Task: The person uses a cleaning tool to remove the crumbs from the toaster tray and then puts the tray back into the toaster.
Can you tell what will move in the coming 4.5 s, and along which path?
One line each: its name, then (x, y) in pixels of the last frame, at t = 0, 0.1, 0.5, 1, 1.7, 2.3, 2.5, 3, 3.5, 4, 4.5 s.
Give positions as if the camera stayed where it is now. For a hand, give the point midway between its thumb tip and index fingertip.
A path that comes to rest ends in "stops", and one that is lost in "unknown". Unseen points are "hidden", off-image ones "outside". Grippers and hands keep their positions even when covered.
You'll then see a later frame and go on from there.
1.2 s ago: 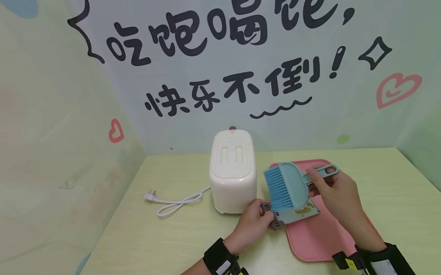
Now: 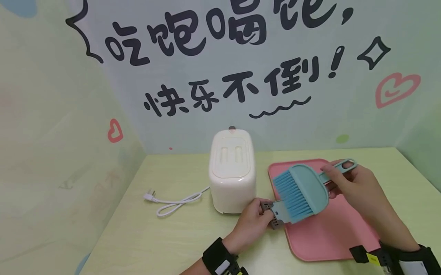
small blue hand brush: (308, 189) (301, 197) (314, 194) (318, 189) (327, 190) (322, 183) (327, 183) (326, 179) (324, 176) (327, 171) (328, 169)
right hand: (317, 169) (310, 174) (318, 175) (322, 170) (326, 170) (327, 168) (331, 168) (333, 166) (333, 165) (335, 163) (336, 161)

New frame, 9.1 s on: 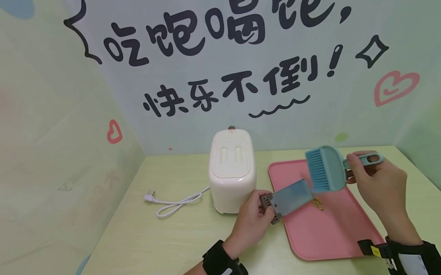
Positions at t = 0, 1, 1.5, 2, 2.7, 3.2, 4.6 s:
small blue hand brush: (333, 168) (328, 176) (330, 176) (328, 180) (339, 186) (345, 196) (342, 198)
right hand: (341, 159) (332, 163) (333, 164) (331, 166) (340, 168) (340, 175) (337, 177)

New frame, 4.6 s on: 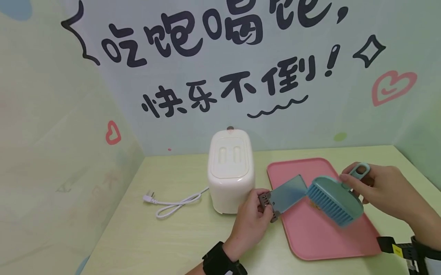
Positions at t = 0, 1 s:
small blue hand brush: (340, 197) (346, 181)
right hand: (335, 177) (346, 164)

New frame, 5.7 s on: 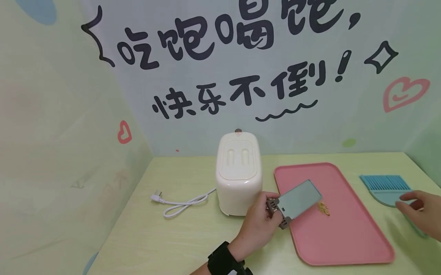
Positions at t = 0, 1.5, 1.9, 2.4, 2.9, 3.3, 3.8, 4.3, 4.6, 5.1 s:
metal crumb tray with brown handle: (296, 202) (292, 193) (293, 190) (292, 195) (282, 222) (271, 241) (254, 251) (243, 249) (242, 244) (239, 241)
left hand: (275, 201) (275, 197) (278, 199) (259, 187) (230, 166) (228, 163) stops

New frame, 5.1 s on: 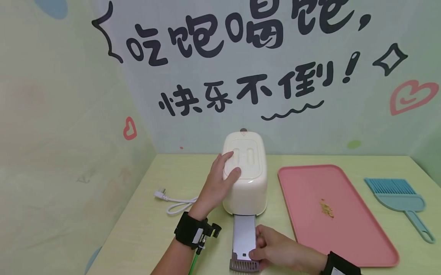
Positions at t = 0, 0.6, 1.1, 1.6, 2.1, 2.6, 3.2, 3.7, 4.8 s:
metal crumb tray with brown handle: (244, 238) (242, 234) (243, 231) (243, 227) (243, 225) (243, 220) (243, 216) stops
right hand: (246, 245) (244, 238) (245, 230) (249, 224) (247, 229) (247, 222) (250, 217) (260, 200) (255, 195)

